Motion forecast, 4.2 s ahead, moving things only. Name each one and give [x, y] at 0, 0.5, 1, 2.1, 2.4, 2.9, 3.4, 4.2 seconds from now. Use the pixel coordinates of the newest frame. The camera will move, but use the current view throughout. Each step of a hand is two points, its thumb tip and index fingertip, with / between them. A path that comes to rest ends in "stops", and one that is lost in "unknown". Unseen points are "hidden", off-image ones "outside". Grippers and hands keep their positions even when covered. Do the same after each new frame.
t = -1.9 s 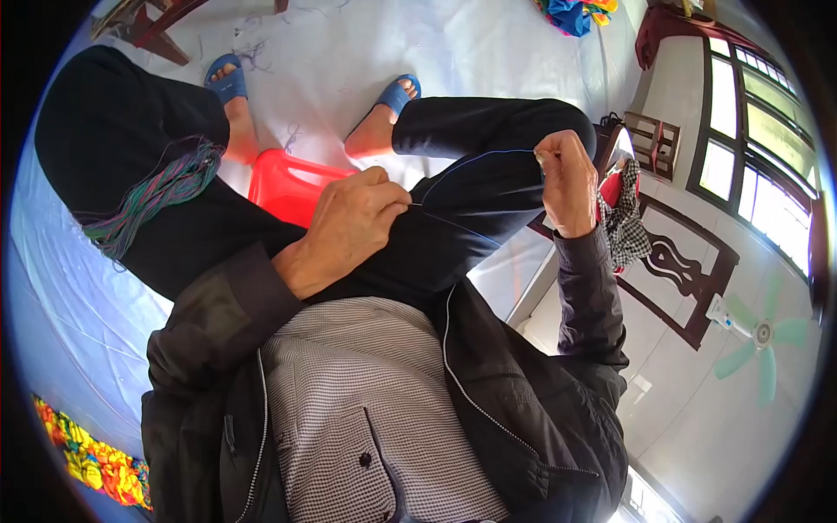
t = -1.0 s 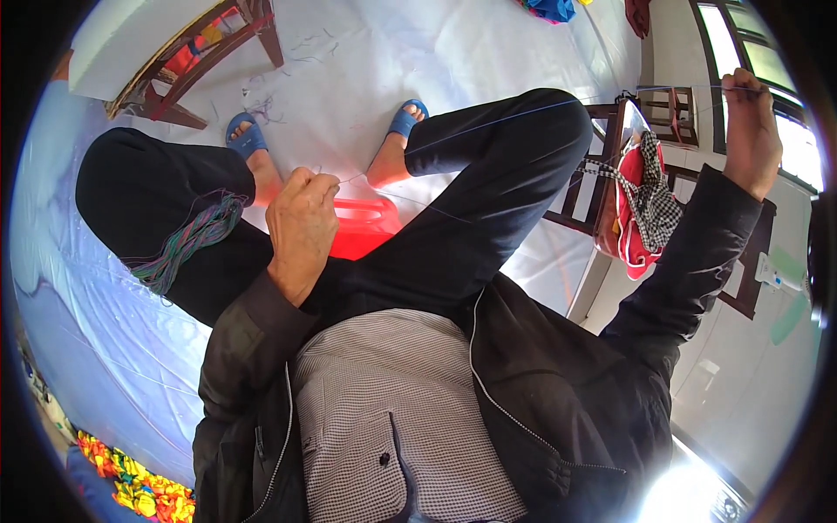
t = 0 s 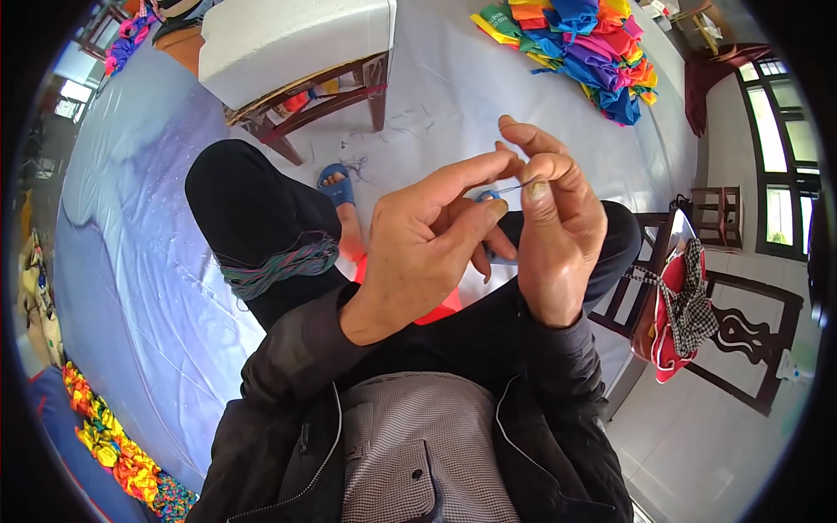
blue thread: [513, 187] [499, 187] [486, 203] [491, 211] [491, 212] [489, 213] [493, 231] [484, 221]
left hand: [490, 210]/[504, 157] [484, 195]/[488, 195] [475, 207]/[480, 205] [475, 216]/[481, 212] [474, 219]/[480, 217] [466, 215]/[470, 214] [460, 219]/[464, 218] [465, 224]/[470, 223]
right hand: [530, 177]/[521, 173] [513, 179]/[500, 173] [500, 208]/[501, 197] [508, 202]/[504, 200] [509, 201]/[504, 200] [571, 316]/[545, 304] [533, 250]/[538, 242] [499, 238]/[498, 211]

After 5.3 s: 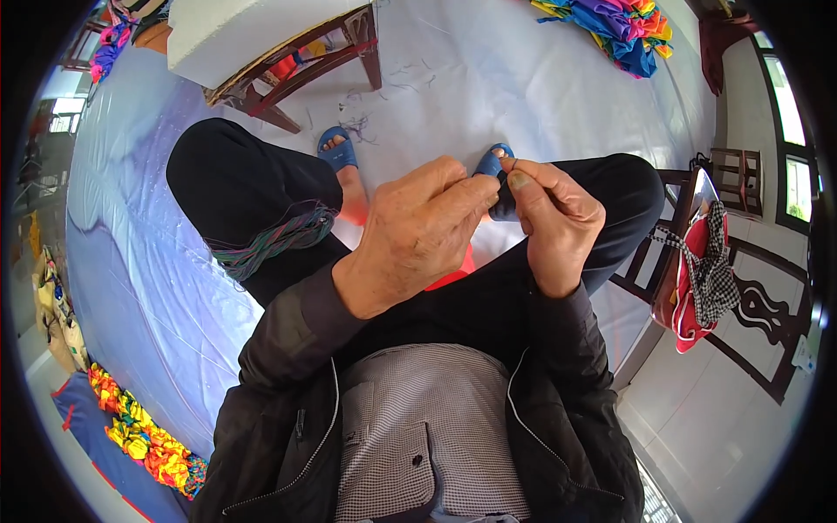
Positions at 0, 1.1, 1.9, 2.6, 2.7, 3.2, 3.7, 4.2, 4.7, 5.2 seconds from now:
blue thread: [502, 175] [495, 207] [492, 218] hidden hidden hidden hidden [476, 190] [481, 197] [473, 198]
left hand: [480, 203]/[495, 187] [482, 202]/[488, 195] [474, 210]/[479, 208] [448, 219]/[451, 210] [448, 217]/[452, 208] [450, 203]/[454, 196] [449, 215]/[454, 206] [431, 193]/[441, 192] [441, 202]/[447, 197] [433, 203]/[436, 198]
right hand: [515, 178]/[509, 169] [498, 218]/[503, 214] [497, 224]/[508, 222] [488, 223]/[500, 222] [487, 221]/[499, 219] [485, 212]/[502, 206] [487, 220]/[507, 214] [506, 194]/[527, 176] [507, 202]/[528, 188] [510, 197]/[526, 187]

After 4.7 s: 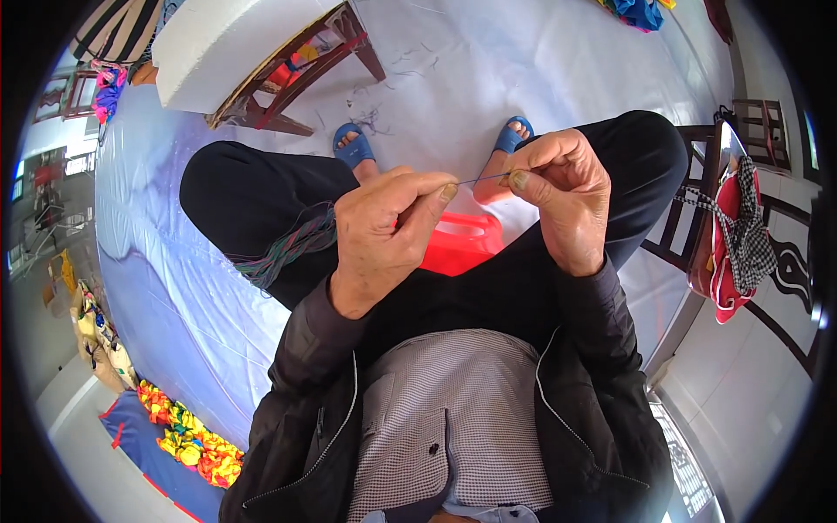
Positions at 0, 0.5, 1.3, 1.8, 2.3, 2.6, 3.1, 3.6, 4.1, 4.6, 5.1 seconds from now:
blue thread: [483, 178] [474, 179] [441, 186] [447, 184] [452, 189] [456, 192] [459, 189] [456, 185] [458, 183] [459, 188] [457, 181]
left hand: [441, 188]/[446, 183] [434, 190]/[435, 185] [417, 193]/[430, 187] [409, 189]/[423, 185] [412, 195]/[426, 191] [416, 202]/[428, 199] [411, 199]/[421, 204] [406, 200]/[417, 204] [409, 203]/[419, 201] [407, 206]/[416, 211] [400, 204]/[408, 209]
right hand: [513, 179]/[532, 162] [515, 173]/[531, 161] [463, 194]/[453, 163] [475, 195]/[473, 191] [484, 200]/[482, 196] [490, 195]/[488, 191] [505, 186]/[503, 183] [507, 175]/[500, 166] [508, 172]/[498, 165] [510, 172]/[501, 168] [516, 160]/[502, 163]

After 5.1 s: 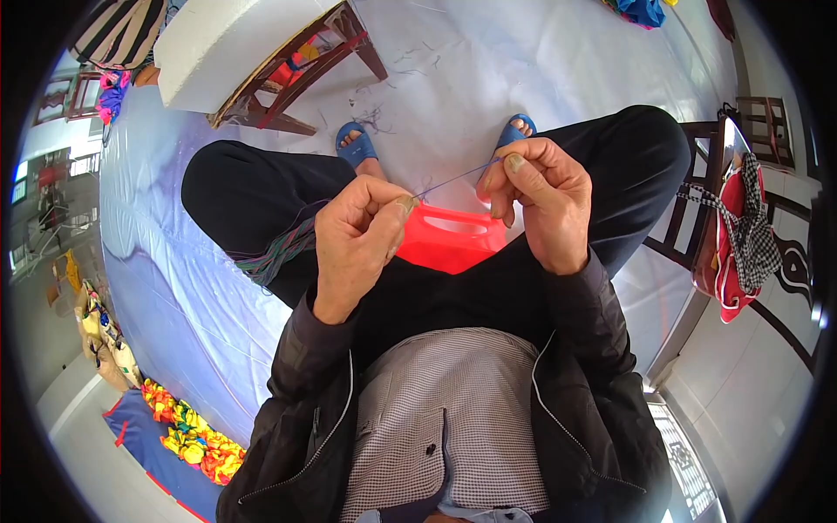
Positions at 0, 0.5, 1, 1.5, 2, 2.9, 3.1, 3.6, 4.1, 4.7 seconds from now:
blue thread: [456, 178] [457, 177] [454, 182] [431, 193] [448, 188] [551, 127] [572, 115] [574, 134] [572, 143] [583, 149]
left hand: [400, 202]/[408, 206] [404, 202]/[413, 203] [403, 202]/[409, 202] [405, 202]/[415, 200] [401, 205]/[409, 209] [424, 173]/[428, 173] [402, 147]/[411, 149] [422, 153]/[437, 159] [408, 195]/[416, 198] [386, 210]/[391, 207]

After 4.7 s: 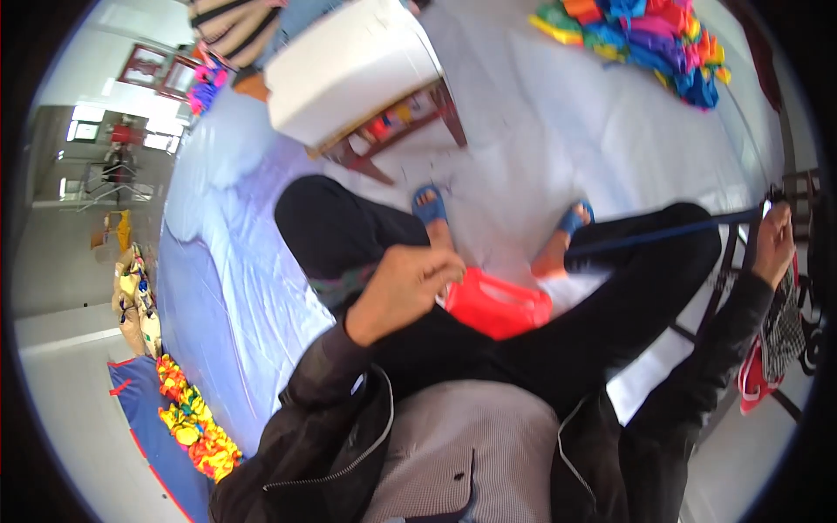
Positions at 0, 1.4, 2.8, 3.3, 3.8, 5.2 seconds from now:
blue thread: [628, 241] [475, 135] [493, 171] hidden hidden hidden
sewing needle: hidden [395, 25] [415, 34] hidden hidden hidden
left hand: [453, 271]/[457, 270] [383, 24]/[387, 22] [408, 34]/[409, 32] [375, 39]/[380, 14] [354, 175]/[365, 158] [391, 286]/[378, 251]
right hand: [786, 214]/[785, 213] [555, 265]/[555, 261] [541, 290]/[539, 287] [545, 269]/[547, 272] [549, 257]/[547, 254] [505, 223]/[497, 235]

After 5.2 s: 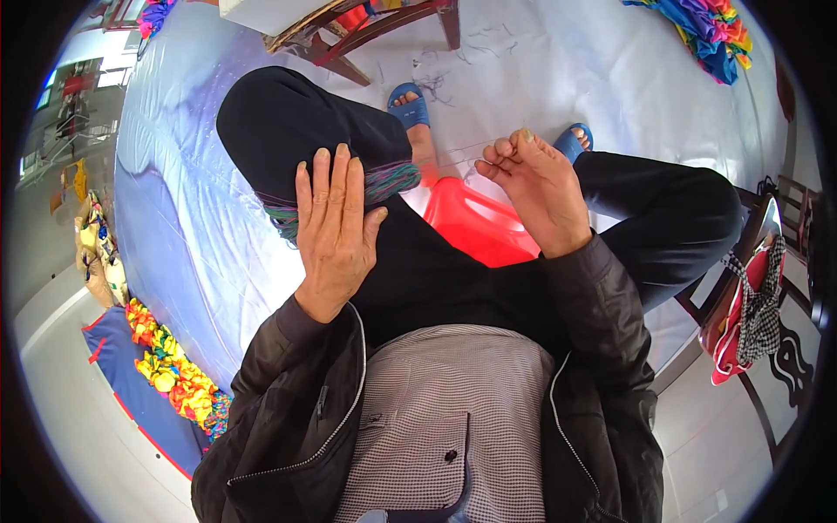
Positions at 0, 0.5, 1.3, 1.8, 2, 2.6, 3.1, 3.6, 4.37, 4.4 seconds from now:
purple thread: [438, 153] [517, 146] [604, 273] [605, 279] [607, 281] [610, 282] [627, 283] [550, 233] [545, 212] [542, 209]
left hand: [371, 201]/[357, 156] [373, 201]/[360, 154] [364, 196]/[357, 152] [345, 201]/[356, 156] [337, 208]/[358, 160] [327, 235]/[358, 200] [419, 262]/[447, 243] [471, 269]/[502, 259] [479, 252]/[497, 232] [480, 248]/[497, 227]
right hand: [524, 133]/[513, 147] [659, 158]/[648, 154] [756, 336]/[747, 338] [706, 376]/[699, 373] [687, 377]/[682, 373] [670, 334]/[664, 334] [701, 299]/[705, 289] [575, 216]/[585, 213] [566, 203]/[565, 203] [563, 201]/[562, 202]

